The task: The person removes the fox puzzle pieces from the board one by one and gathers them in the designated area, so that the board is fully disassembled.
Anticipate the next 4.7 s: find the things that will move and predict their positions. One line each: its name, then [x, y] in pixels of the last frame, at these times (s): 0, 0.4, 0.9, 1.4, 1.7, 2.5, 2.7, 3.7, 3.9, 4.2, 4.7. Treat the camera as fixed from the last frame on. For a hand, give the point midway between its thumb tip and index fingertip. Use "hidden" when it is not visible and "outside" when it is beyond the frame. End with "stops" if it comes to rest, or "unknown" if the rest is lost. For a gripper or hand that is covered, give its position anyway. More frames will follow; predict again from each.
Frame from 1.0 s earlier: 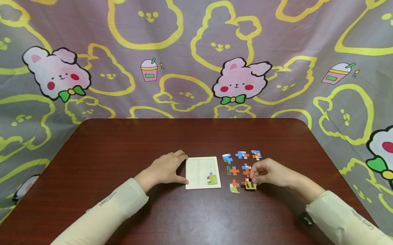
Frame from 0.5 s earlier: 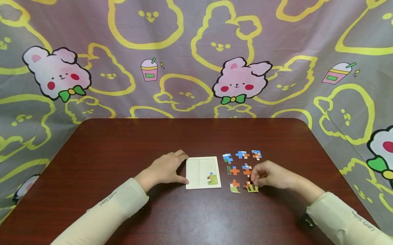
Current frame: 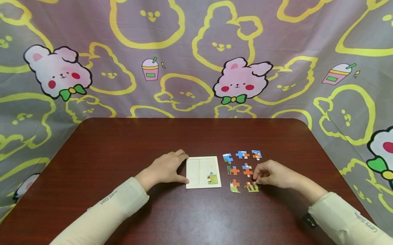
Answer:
green corner puzzle piece with blue tab: [212, 179] [212, 179] [212, 179] [212, 179] [213, 179] [213, 179] [213, 179] [213, 179] [213, 179] [214, 179] [223, 177]
right hand: [255, 183] [247, 176] [226, 174] [215, 176] [212, 177] [214, 179] [214, 179] [214, 176] [213, 176] [214, 175] [223, 174]

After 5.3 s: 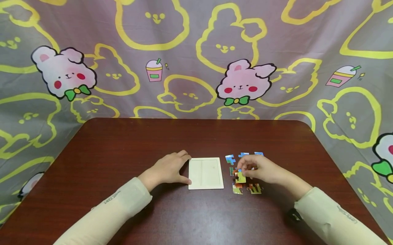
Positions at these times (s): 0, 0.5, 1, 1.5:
green corner puzzle piece with blue tab: [241, 178] [259, 178] [271, 179] [274, 183]
right hand: [241, 173] [258, 173] [271, 173] [273, 177]

